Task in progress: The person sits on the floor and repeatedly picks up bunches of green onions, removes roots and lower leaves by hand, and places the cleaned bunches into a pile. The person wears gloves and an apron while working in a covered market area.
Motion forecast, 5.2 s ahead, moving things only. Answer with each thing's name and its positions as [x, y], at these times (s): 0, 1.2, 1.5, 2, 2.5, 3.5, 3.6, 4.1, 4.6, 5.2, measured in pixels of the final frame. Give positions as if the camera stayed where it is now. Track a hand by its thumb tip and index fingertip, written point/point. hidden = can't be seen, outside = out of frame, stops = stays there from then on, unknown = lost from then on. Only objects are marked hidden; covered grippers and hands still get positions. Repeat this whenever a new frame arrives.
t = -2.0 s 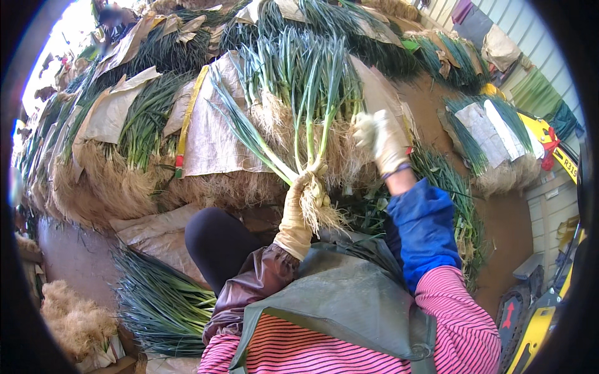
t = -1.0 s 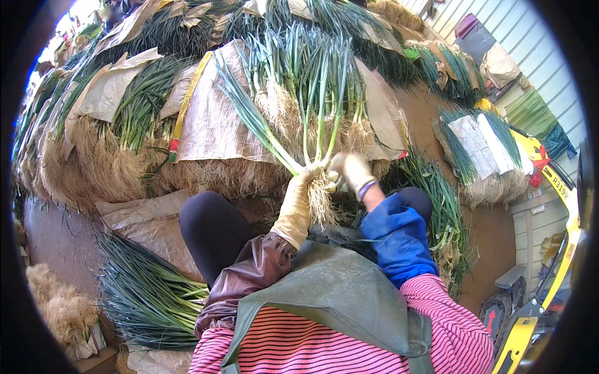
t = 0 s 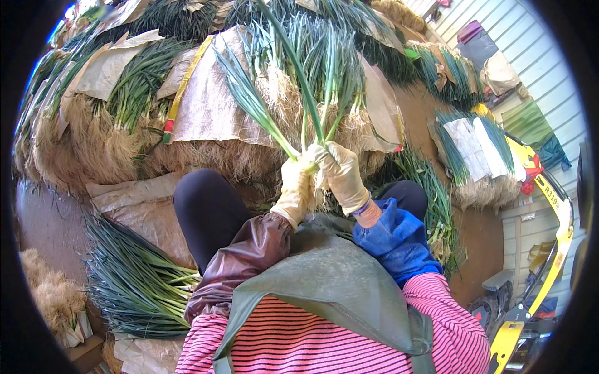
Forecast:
bunch of green onions: [298, 126] [300, 132] [308, 129] [300, 133] [305, 134] [296, 140] stops
left hand: [309, 156]/[309, 157] [310, 158]/[317, 155] [309, 160]/[319, 162] [310, 171]/[319, 170] [304, 168]/[317, 169] [315, 174]/[321, 172] [316, 179]/[322, 176] [311, 176]/[319, 178] [313, 177]/[321, 179] [319, 180]/[320, 179]
right hand: [311, 153]/[308, 152] [324, 135]/[310, 141] [328, 137]/[319, 142] [344, 126]/[342, 129] [349, 126]/[338, 129] [306, 152]/[309, 157] [318, 140]/[316, 147] [311, 161]/[309, 168] [338, 138]/[331, 149] [323, 154]/[327, 161]

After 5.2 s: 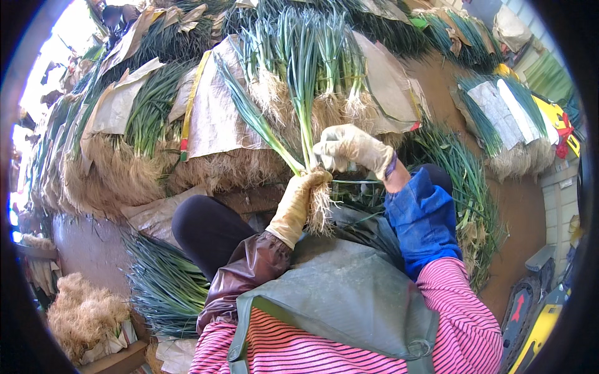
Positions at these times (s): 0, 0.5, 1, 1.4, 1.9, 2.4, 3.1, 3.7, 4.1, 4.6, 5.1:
bunch of green onions: [295, 136] [302, 134] [295, 131] [300, 131] [281, 118] [295, 122] [301, 126] [310, 130] [311, 126] stops
thin green onions with tangled roots: hidden hidden hidden hidden [334, 79] [329, 112] [340, 119] [363, 136] [369, 134] [372, 126] [377, 120]
left hand: [324, 175]/[326, 173] [331, 177]/[331, 173] [320, 170]/[325, 166] [324, 164]/[329, 161] [308, 151]/[314, 149] [318, 155]/[326, 150] [326, 156]/[333, 157] [337, 162]/[344, 159] [339, 160]/[347, 155] [338, 160]/[349, 156] [341, 161]/[348, 161]
right hand: [320, 149]/[327, 155] [304, 107]/[319, 112] [309, 167]/[310, 173] [334, 142]/[348, 139] [332, 103]/[333, 109] [335, 133]/[335, 140] [332, 140]/[329, 137] [348, 148]/[345, 144] [357, 145]/[347, 148] [355, 138]/[351, 150] [348, 140]/[357, 150]

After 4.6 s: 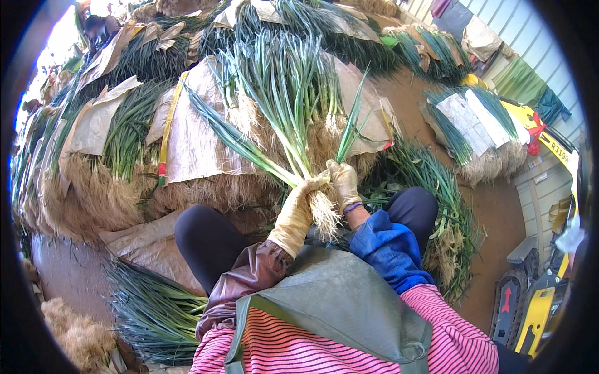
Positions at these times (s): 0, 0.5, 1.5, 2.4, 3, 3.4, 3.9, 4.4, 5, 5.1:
bunch of green onions: [290, 151] [291, 150] [277, 148] [277, 146] [279, 147] [281, 149] [279, 150] [281, 150] [252, 155] [254, 154]
thin green onions with tangled roots: [344, 148] [350, 141] [331, 149] [330, 151] [332, 151] [333, 150] [347, 136] [319, 141] hidden hidden
left hand: [315, 183]/[324, 178] [317, 184]/[324, 184] [300, 179]/[311, 177] [300, 181]/[312, 180] [302, 179]/[313, 179] [305, 184]/[313, 181] [305, 176]/[313, 174] [308, 177]/[313, 171] [309, 175]/[319, 175] [301, 175]/[313, 177]
right hand: [328, 160]/[325, 171] [322, 162]/[331, 172] [314, 164]/[314, 171] [313, 168]/[313, 175] [314, 169]/[313, 176] [315, 168]/[312, 178] [333, 145]/[325, 156] [311, 156]/[306, 160] [312, 163]/[306, 162] [313, 161]/[308, 160]

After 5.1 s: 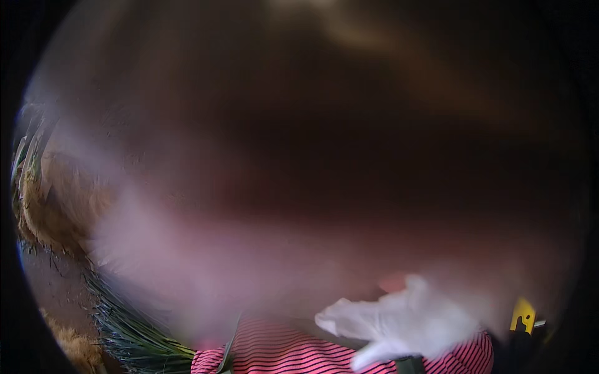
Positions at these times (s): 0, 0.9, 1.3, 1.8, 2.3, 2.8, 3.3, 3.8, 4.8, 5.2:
bunch of green onions: [244, 160] [258, 150] [280, 160] [287, 157] [271, 161] [273, 149] [276, 149] [270, 146] [241, 132] [245, 142]
thin green onions with tangled roots: hidden [439, 134] [419, 136] [462, 185] [427, 212] [427, 212] [427, 212] [427, 212] hidden hidden
single long green onion: hidden [320, 156] [320, 156] [320, 156] [320, 156] [323, 166] [299, 93] [270, 102] hidden hidden
left hand: [290, 181]/[302, 183] [281, 172]/[293, 169] [302, 180]/[309, 183] [311, 177]/[322, 179] [290, 174]/[298, 179] [285, 169]/[294, 169] [266, 183]/[275, 179] [279, 175]/[287, 172] [261, 167]/[274, 156] [276, 175]/[293, 166]
right hand: [301, 168]/[295, 168] [441, 132]/[438, 136] [421, 134]/[415, 132] [466, 177]/[462, 188] [401, 170]/[404, 178] [316, 199]/[323, 204] [301, 104]/[299, 115] [309, 116]/[308, 114] [337, 159]/[324, 174] [313, 116]/[300, 118]

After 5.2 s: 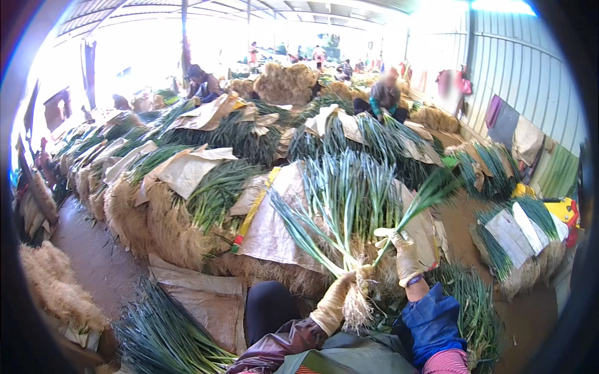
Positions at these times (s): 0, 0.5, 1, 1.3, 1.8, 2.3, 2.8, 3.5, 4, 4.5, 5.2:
bunch of green onions: [337, 243] [344, 250] [343, 250] [347, 253] [342, 256] [341, 259] [342, 262] [341, 259] [339, 259] [342, 254] [341, 254]
left hand: [354, 273]/[369, 269] [362, 283]/[366, 284] [356, 279]/[362, 279] [364, 280]/[370, 279] [349, 278]/[361, 279] [349, 283]/[364, 284] [353, 287]/[362, 285] [348, 279]/[357, 279] [356, 282]/[361, 283] [356, 279]/[365, 278] [363, 280]/[364, 281]
right hand: [392, 232]/[382, 232] [354, 272]/[366, 270] [368, 260]/[370, 267] [374, 264]/[369, 261] [367, 249]/[367, 255] [350, 249]/[352, 255] [349, 260]/[352, 267] [384, 252]/[378, 250] [354, 231]/[354, 231] [462, 275]/[465, 277] [363, 278]/[363, 279]

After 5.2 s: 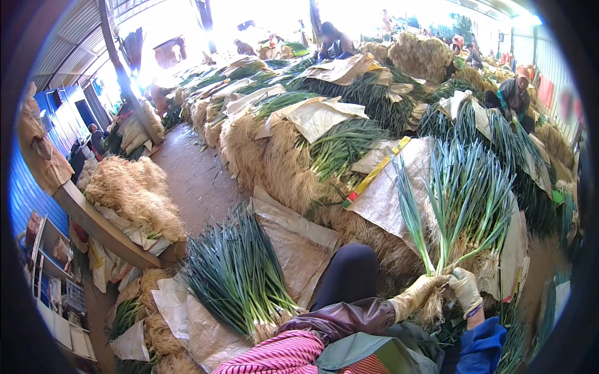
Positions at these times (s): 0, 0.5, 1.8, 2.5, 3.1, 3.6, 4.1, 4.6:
bunch of green onions: [440, 243] [438, 243] [442, 248] stops
left hand: [447, 278]/[447, 280] [445, 279]/[446, 282] [437, 277]/[442, 276] [445, 289]/[446, 292] [448, 290]/[451, 291] [445, 289]/[448, 287] [443, 286]/[448, 285] [440, 286]/[443, 290]
right hand: [448, 276]/[447, 277] [450, 284]/[449, 285] [468, 249]/[458, 260] [457, 253]/[462, 259] [467, 275]/[462, 278] [546, 302]/[536, 291] [450, 271]/[444, 273] [448, 267]/[445, 267]

